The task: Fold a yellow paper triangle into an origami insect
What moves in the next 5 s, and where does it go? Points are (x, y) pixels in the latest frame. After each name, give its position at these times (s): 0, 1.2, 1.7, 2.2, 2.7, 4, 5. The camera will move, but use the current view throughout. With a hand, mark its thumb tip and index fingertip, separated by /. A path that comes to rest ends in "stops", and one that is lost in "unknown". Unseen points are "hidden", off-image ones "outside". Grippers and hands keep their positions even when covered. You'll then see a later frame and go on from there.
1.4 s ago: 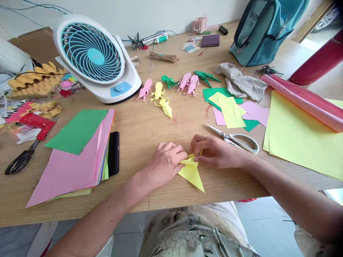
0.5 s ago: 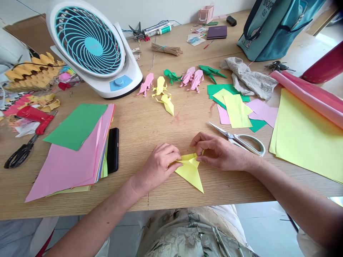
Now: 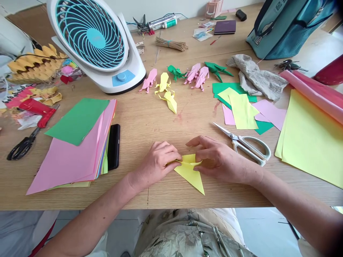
yellow folded paper triangle: (191, 171) (187, 170) (187, 168) (187, 167) (188, 167) (188, 166) (187, 163)
left hand: (180, 163)/(180, 163) (164, 159)/(164, 161) (162, 159)/(163, 161) (159, 171)/(168, 164) (165, 180)/(172, 168) (165, 184)/(171, 168) (167, 183)/(173, 164)
right hand: (197, 167)/(189, 165) (193, 164)/(197, 167) (193, 161)/(196, 164) (193, 159)/(197, 162) (193, 157)/(197, 161) (194, 156)/(196, 159) (193, 154)/(196, 159)

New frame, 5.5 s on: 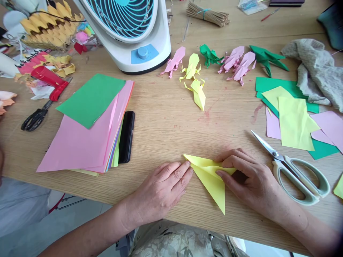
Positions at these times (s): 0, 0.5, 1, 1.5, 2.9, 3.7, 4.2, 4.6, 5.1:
left hand: (184, 190)/(193, 171) (187, 189)/(194, 168) (190, 186)/(195, 161) (188, 184)/(192, 158) (189, 156)/(188, 159) (188, 152)/(188, 156) (186, 166)/(199, 158) (185, 167)/(197, 156) (184, 166)/(197, 154)
right hand: (221, 169)/(223, 175) (220, 170)/(224, 175) (223, 168)/(225, 174) (223, 167)/(225, 172) (217, 168)/(216, 170) (218, 160)/(221, 163) stops

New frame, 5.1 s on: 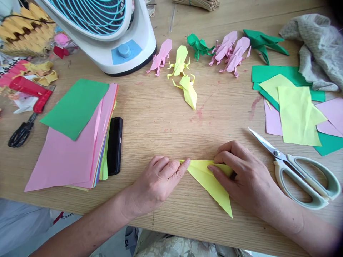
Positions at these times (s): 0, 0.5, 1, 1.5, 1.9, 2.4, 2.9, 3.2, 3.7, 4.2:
yellow folded paper triangle: (210, 178) (210, 178) (209, 177) (212, 179) (211, 179) (212, 179) (215, 179) stops
left hand: (177, 174)/(190, 160) (174, 173)/(188, 159) (173, 174)/(188, 158) (180, 185)/(196, 169) (182, 188)/(196, 171) (197, 199)/(200, 169) (209, 209)/(203, 169) (206, 206)/(206, 169) (203, 206)/(209, 170) (204, 204)/(212, 171)
right hand: (214, 165)/(216, 168) (213, 165)/(217, 168) (214, 164)/(218, 168) (215, 165)/(218, 169) (216, 164)/(218, 169) (215, 164)/(217, 169) (224, 162)/(228, 168) (225, 161)/(230, 168) (226, 160)/(229, 165) (229, 159)/(230, 163)

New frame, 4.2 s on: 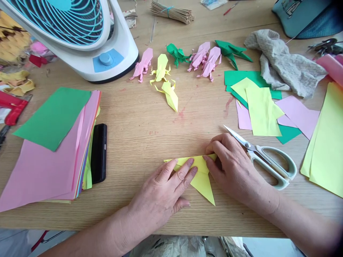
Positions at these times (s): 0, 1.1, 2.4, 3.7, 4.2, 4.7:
yellow folded paper triangle: (200, 174) (199, 166) (201, 164) (198, 169) (207, 159) (210, 162)
left hand: (190, 201)/(196, 168) (201, 212)/(203, 170) (202, 212)/(205, 171) (198, 163)/(200, 154) (199, 158)/(198, 166) (203, 160)/(196, 172)
right hand: (208, 155)/(209, 159) (211, 194)/(201, 176) (204, 199)/(198, 174) (215, 162)/(216, 163) (209, 169)/(210, 161) (211, 174)/(213, 164)

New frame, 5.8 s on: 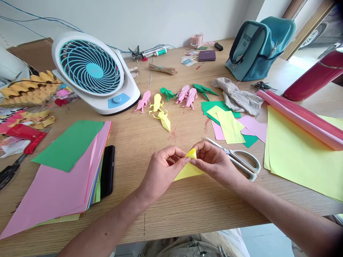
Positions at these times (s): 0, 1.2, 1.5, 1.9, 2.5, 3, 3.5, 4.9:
yellow folded paper triangle: (189, 164) (192, 162) (193, 164) (193, 166) (184, 169) (186, 166) (186, 171) (190, 154)
right hand: (190, 163)/(193, 156) (192, 159)/(194, 161) (193, 157)/(193, 161) (197, 153)/(192, 156) (186, 165)/(190, 166) (191, 160)/(195, 166) (191, 163)/(192, 169) (191, 160)/(194, 161)

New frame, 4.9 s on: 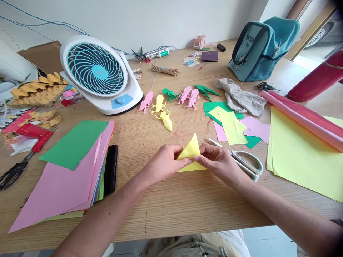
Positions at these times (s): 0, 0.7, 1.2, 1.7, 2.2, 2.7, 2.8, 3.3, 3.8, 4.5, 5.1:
yellow folded paper triangle: (191, 153) (187, 171) (187, 168) (186, 169) (184, 168) (188, 164) (190, 164) (193, 170) (195, 174) (197, 176) (197, 176)
left hand: (196, 162)/(192, 163) (180, 161)/(183, 157) (186, 197)/(186, 169) (185, 198)/(184, 171) (175, 185)/(176, 165) (170, 167)/(170, 167) (171, 167)/(174, 164) (178, 172)/(181, 168) (181, 169)/(181, 171) (182, 173)/(183, 174) (180, 170)/(183, 172)
right hand: (192, 159)/(195, 161) (198, 165)/(193, 166) (191, 193)/(185, 170) (193, 193)/(185, 171) (193, 192)/(186, 171) (193, 190)/(187, 169) (194, 187)/(188, 168) (193, 177)/(188, 160) (190, 169)/(188, 166) (192, 169)/(192, 172) (193, 169)/(193, 173)

